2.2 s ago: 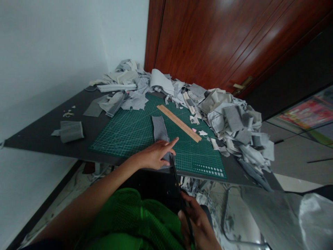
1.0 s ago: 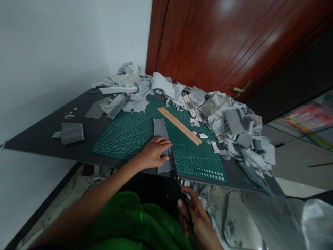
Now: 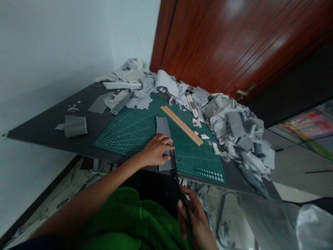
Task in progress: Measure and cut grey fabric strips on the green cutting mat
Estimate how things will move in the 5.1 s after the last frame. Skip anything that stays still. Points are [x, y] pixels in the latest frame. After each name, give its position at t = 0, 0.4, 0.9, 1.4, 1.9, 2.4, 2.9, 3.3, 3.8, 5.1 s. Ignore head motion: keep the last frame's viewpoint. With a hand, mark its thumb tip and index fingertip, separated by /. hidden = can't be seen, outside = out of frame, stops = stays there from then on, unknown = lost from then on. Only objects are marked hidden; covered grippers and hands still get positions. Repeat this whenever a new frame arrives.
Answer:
long grey fabric strip: [164, 141] [165, 141] [164, 142] [164, 142] [164, 142] [164, 142] [165, 142] [165, 142] [165, 142] [166, 150]
left hand: [168, 158]/[175, 150] [168, 158]/[176, 147] [169, 158]/[174, 150] [168, 158]/[174, 150] [168, 158]/[174, 149] [169, 155]/[175, 146] [166, 148]/[170, 145] [166, 148]/[171, 144] [166, 147]/[171, 145] [168, 153]/[174, 152]
right hand: [179, 199]/[179, 189] [181, 201]/[179, 188] [179, 202]/[180, 188] [179, 203]/[179, 189] [179, 204]/[180, 190] [180, 205]/[180, 191] [180, 194]/[180, 184] [179, 194]/[180, 182] [178, 194]/[179, 182] [187, 205]/[183, 194]

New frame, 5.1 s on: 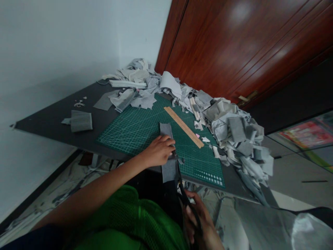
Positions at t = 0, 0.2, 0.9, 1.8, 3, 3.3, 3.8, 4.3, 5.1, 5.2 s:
black scissors: [181, 182] [182, 187] [180, 185] [178, 180] [177, 179] [177, 178] [179, 178] [179, 174] stops
left hand: [170, 153]/[175, 153] [172, 158]/[178, 153] [170, 162]/[176, 155] [170, 163]/[178, 145] [168, 145]/[173, 140] [169, 146]/[174, 144] stops
right hand: [188, 206]/[183, 195] [190, 215]/[185, 203] [186, 205]/[183, 194] [179, 199]/[179, 188] [178, 201]/[179, 188] [178, 201]/[179, 189] [183, 198]/[181, 189] [182, 193]/[181, 184] [180, 194]/[181, 183] [180, 195]/[181, 183]

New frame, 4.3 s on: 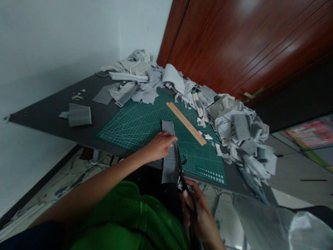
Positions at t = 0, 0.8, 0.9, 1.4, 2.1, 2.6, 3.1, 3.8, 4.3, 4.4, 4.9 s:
left hand: [170, 145]/[177, 143] [171, 143]/[177, 143] [171, 143]/[177, 143] [171, 144]/[176, 142] [170, 144]/[176, 143] [171, 145]/[176, 144] [171, 145]/[177, 143] [172, 145]/[177, 143] [172, 145]/[176, 142] [172, 145]/[176, 143] [175, 150]/[174, 147]
right hand: [185, 191]/[183, 182] [183, 192]/[182, 180] [182, 193]/[182, 180] [182, 194]/[181, 180] [182, 184]/[182, 175] [183, 183]/[182, 176] [185, 186]/[183, 177] [184, 186]/[182, 177] [183, 186]/[182, 176] [183, 187]/[182, 176] [187, 191]/[184, 183]

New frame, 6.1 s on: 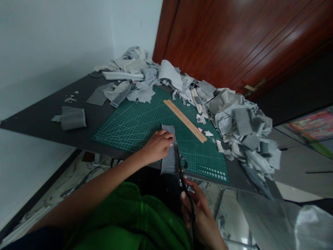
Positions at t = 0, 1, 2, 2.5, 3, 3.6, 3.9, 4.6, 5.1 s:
black scissors: [181, 171] [180, 171] [179, 165] [179, 166] [179, 166] [179, 161] stops
right hand: [184, 193]/[183, 181] [185, 193]/[183, 180] [180, 184]/[181, 174] [180, 185]/[181, 173] [180, 186]/[181, 174] [179, 178]/[180, 169] stops

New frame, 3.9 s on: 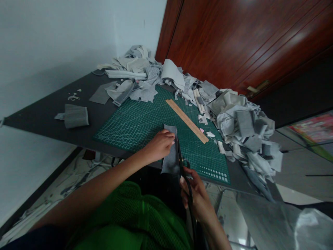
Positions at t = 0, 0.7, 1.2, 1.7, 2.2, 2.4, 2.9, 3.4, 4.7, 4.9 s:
left hand: [173, 142]/[173, 148] [173, 142]/[173, 147] [175, 142]/[174, 147] [175, 142]/[173, 147] [175, 142]/[174, 146] [173, 143]/[176, 141] [177, 144]/[175, 134] stops
right hand: [182, 178]/[182, 169] [182, 178]/[182, 169] [181, 179]/[182, 170] [180, 176]/[180, 168] [181, 176]/[180, 167] [182, 177]/[182, 167] [182, 172]/[182, 166] stops

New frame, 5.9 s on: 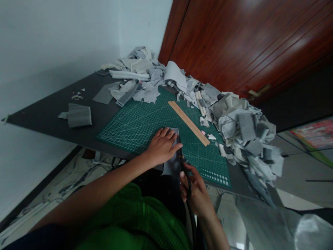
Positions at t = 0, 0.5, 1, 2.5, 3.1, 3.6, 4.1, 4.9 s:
left hand: [181, 144]/[178, 137] [182, 145]/[177, 137] [182, 145]/[176, 139] [175, 142]/[176, 138] stops

